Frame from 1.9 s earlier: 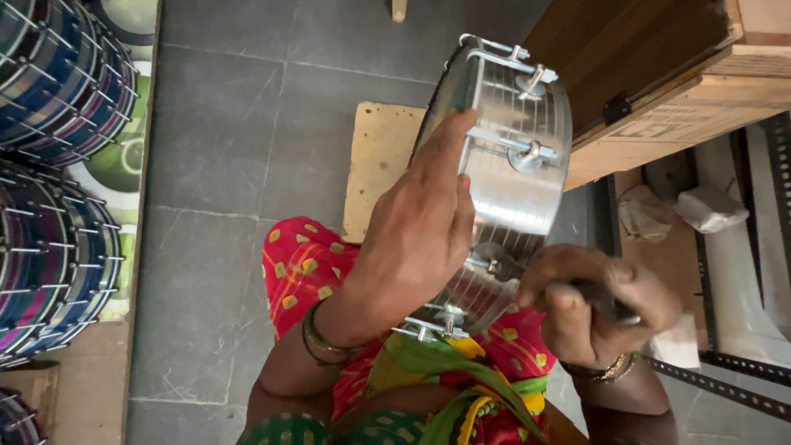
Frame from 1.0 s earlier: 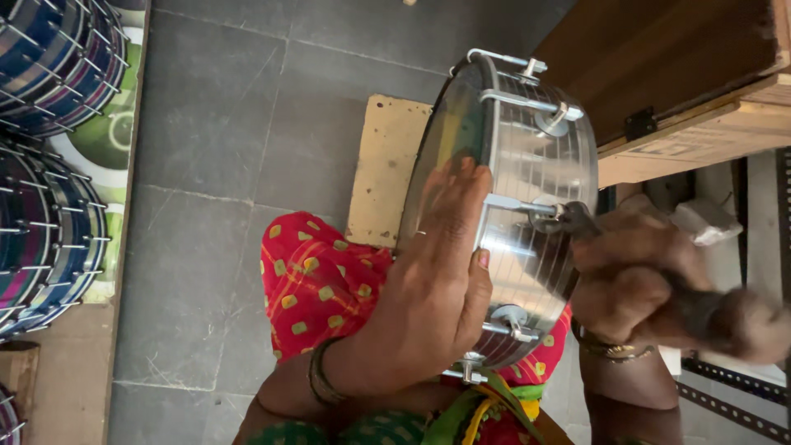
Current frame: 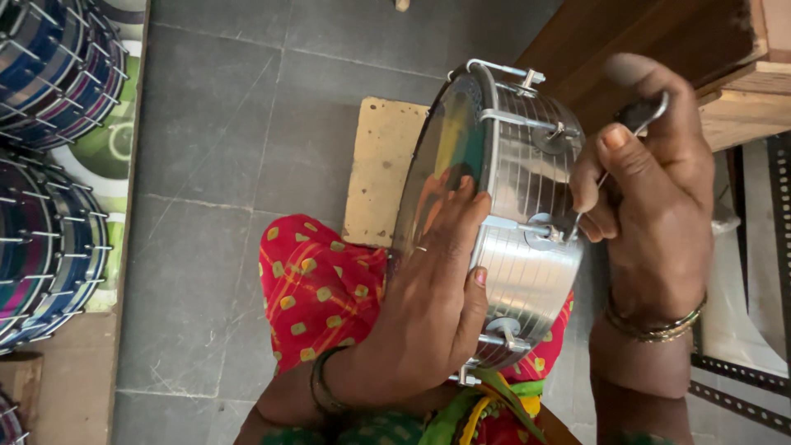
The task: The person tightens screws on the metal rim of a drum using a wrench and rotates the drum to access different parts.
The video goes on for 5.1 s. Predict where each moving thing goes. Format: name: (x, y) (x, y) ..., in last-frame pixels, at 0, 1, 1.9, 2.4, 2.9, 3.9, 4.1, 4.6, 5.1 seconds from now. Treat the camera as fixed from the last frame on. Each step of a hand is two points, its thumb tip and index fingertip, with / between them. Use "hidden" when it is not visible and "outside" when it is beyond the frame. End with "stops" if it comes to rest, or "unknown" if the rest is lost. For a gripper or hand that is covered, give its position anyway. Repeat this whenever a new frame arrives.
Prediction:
metal wrench: (612, 163) (671, 254) (638, 292) (610, 169) (650, 253) (650, 251) (644, 197) (671, 230) (655, 225)
left hand: (475, 272)/(475, 197) (459, 275)/(458, 205) (467, 284)/(470, 218) (468, 283)/(469, 216) (461, 281)/(464, 213) (464, 277)/(463, 208) (467, 283)/(470, 216) (461, 274)/(460, 208) (468, 287)/(470, 218)
right hand: (632, 130)/(638, 80) (684, 257)/(787, 227) (652, 300)/(739, 274) (621, 139)/(636, 73) (650, 247)/(754, 192) (644, 245)/(737, 205) (647, 194)/(716, 130) (683, 221)/(758, 157) (665, 213)/(732, 158)

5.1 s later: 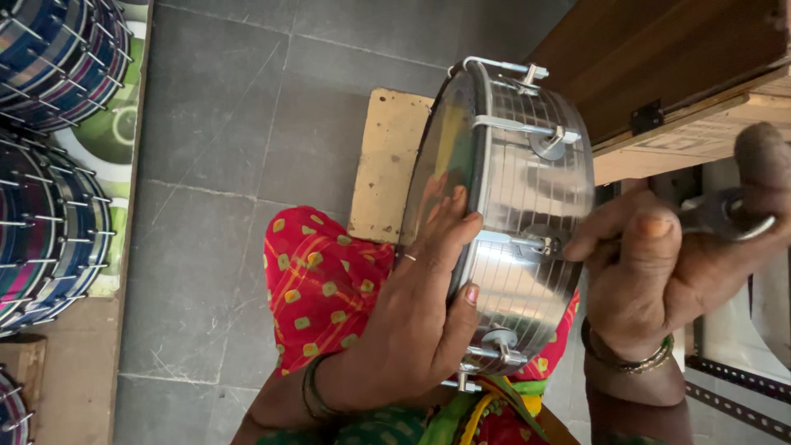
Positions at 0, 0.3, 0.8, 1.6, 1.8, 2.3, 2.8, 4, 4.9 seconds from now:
shiny steel drum: (501, 216) (494, 212) (508, 243) (532, 261) (463, 256) (380, 226) (372, 219) (476, 189) (497, 180)
metal wrench: (661, 229) (636, 191) (657, 252) (640, 230) (553, 216) (479, 223) (469, 227) (534, 188) (623, 299)
left hand: (466, 288)/(470, 218) (458, 272)/(454, 204) (484, 223)/(463, 140) (499, 266)/(519, 181) (444, 247)/(449, 166) (323, 231)/(295, 162) (300, 245)/(279, 178) (436, 259)/(433, 212) (472, 246)/(481, 222)
right hand: (672, 216)/(745, 160) (636, 168)/(704, 105) (660, 243)/(742, 177) (685, 208)/(670, 179) (565, 197)/(549, 200) (473, 224)/(463, 217) (473, 225)/(460, 219) (540, 171)/(540, 187) (645, 319)/(705, 312)

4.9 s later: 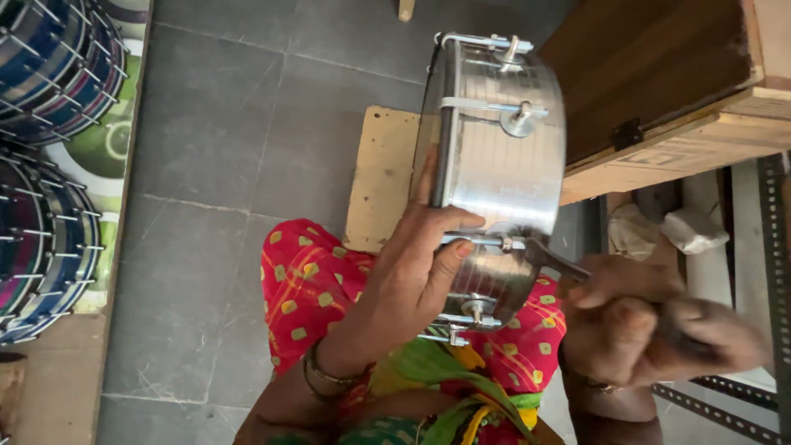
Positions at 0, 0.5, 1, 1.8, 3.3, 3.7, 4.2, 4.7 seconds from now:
metal wrench: (612, 293) (595, 215) (569, 303) (556, 289) (586, 301) (600, 219) (560, 296) (579, 197)
left hand: (468, 242)/(477, 220) (463, 259)/(470, 192) (458, 253)/(465, 181) (457, 247)/(449, 170) (455, 254)/(447, 179) (460, 255)/(455, 180) (456, 254)/(451, 179) (457, 259)/(455, 185)
right hand: (633, 312)/(688, 303) (612, 178)/(623, 156) (586, 331)/(566, 300) (561, 320)/(551, 305) (629, 291)/(649, 245) (613, 186)/(631, 144) (622, 293)/(667, 266) (596, 163)/(605, 118)

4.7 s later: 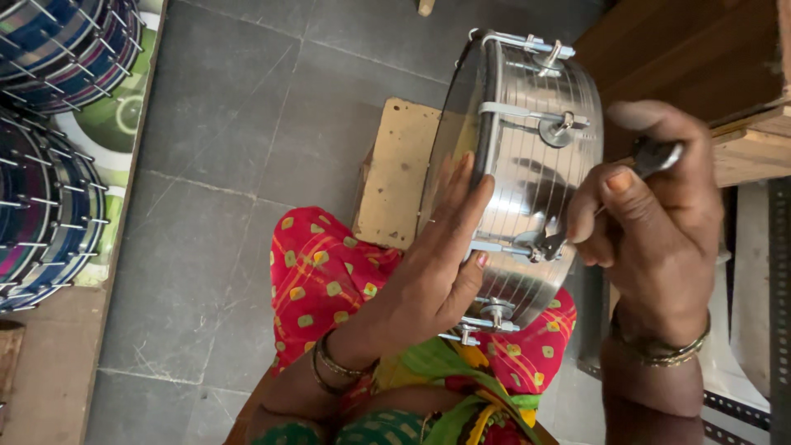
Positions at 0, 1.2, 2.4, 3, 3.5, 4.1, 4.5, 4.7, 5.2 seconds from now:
shiny steel drum: (513, 179) (512, 180) (521, 177) (520, 181) (519, 176) (525, 191) (531, 222) (522, 217) (527, 207)
metal wrench: (608, 200) (633, 305) (603, 296) (642, 199) (619, 294) (651, 231) (637, 297) (628, 354) (686, 291)
left hand: (479, 257)/(484, 182) (478, 258)/(481, 181) (482, 256)/(491, 181) (482, 257)/(485, 185) (485, 252)/(490, 177) (488, 255)/(491, 180) (518, 250)/(471, 151) (501, 250)/(476, 160) (504, 270)/(490, 190)
right hand: (631, 167)/(638, 123) (652, 285)/(605, 255) (604, 307)/(628, 305) (671, 170)/(692, 133) (614, 280)/(644, 274) (666, 201)/(696, 172) (648, 283)/(696, 251) (645, 355)/(707, 347) (691, 283)/(780, 267)

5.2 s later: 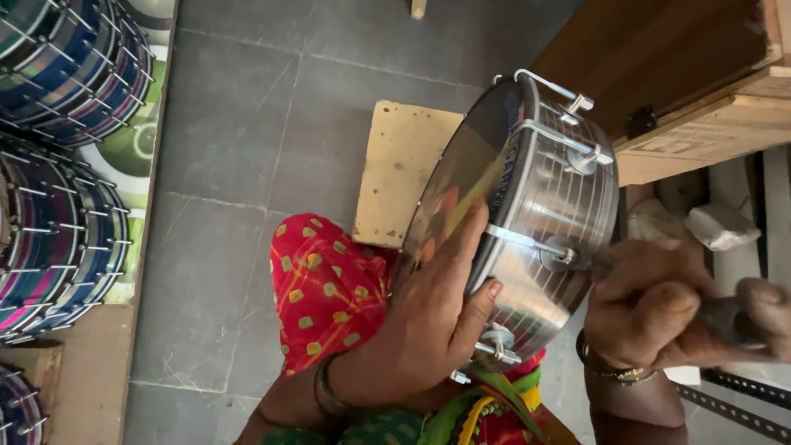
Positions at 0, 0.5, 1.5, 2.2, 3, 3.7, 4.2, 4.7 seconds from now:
metal wrench: (674, 299) (629, 183) (652, 303) (616, 230) (663, 335) (666, 262) (642, 261) (631, 322)
left hand: (490, 285)/(473, 207) (484, 291)/(463, 213) (492, 332)/(476, 268) (487, 326)/(474, 259) (483, 323)/(465, 283) (483, 326)/(467, 285) (483, 327)/(467, 286) (480, 318)/(468, 280)
right hand: (680, 290)/(764, 275) (650, 142)/(661, 106) (658, 322)/(648, 294) (633, 195)/(635, 158) (672, 297)/(694, 315) (648, 240)/(662, 241) (626, 253)/(623, 248) (645, 314)/(632, 291)

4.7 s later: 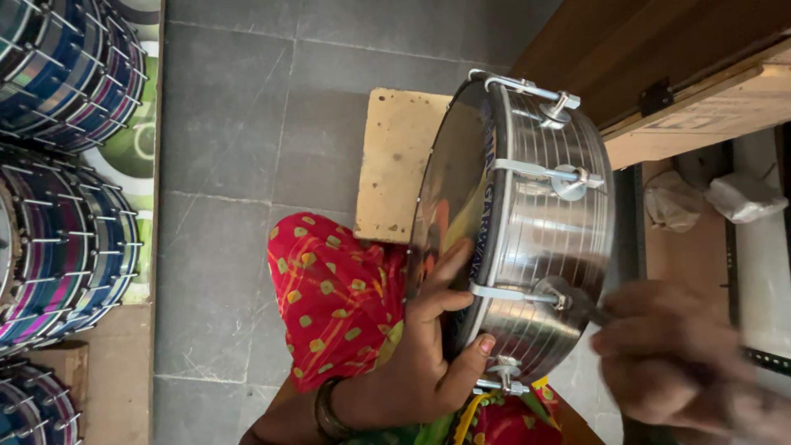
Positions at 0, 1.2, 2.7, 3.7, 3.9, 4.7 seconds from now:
shiny steel drum: (512, 230) (514, 228) (517, 227) (521, 231) (520, 235) (523, 256)
metal wrench: (649, 352) (632, 244) (674, 345) (649, 353) (689, 292) (669, 284)
left hand: (481, 336)/(466, 299) (485, 339)/(465, 295) (475, 339)/(457, 298) (481, 343)/(463, 296) (479, 332)/(460, 294) (523, 232)/(475, 128)
right hand: (666, 345)/(650, 316) (656, 207)/(651, 161) (719, 329)/(679, 333) (648, 357)/(690, 325) (684, 284)/(745, 225) (675, 286)/(742, 228)

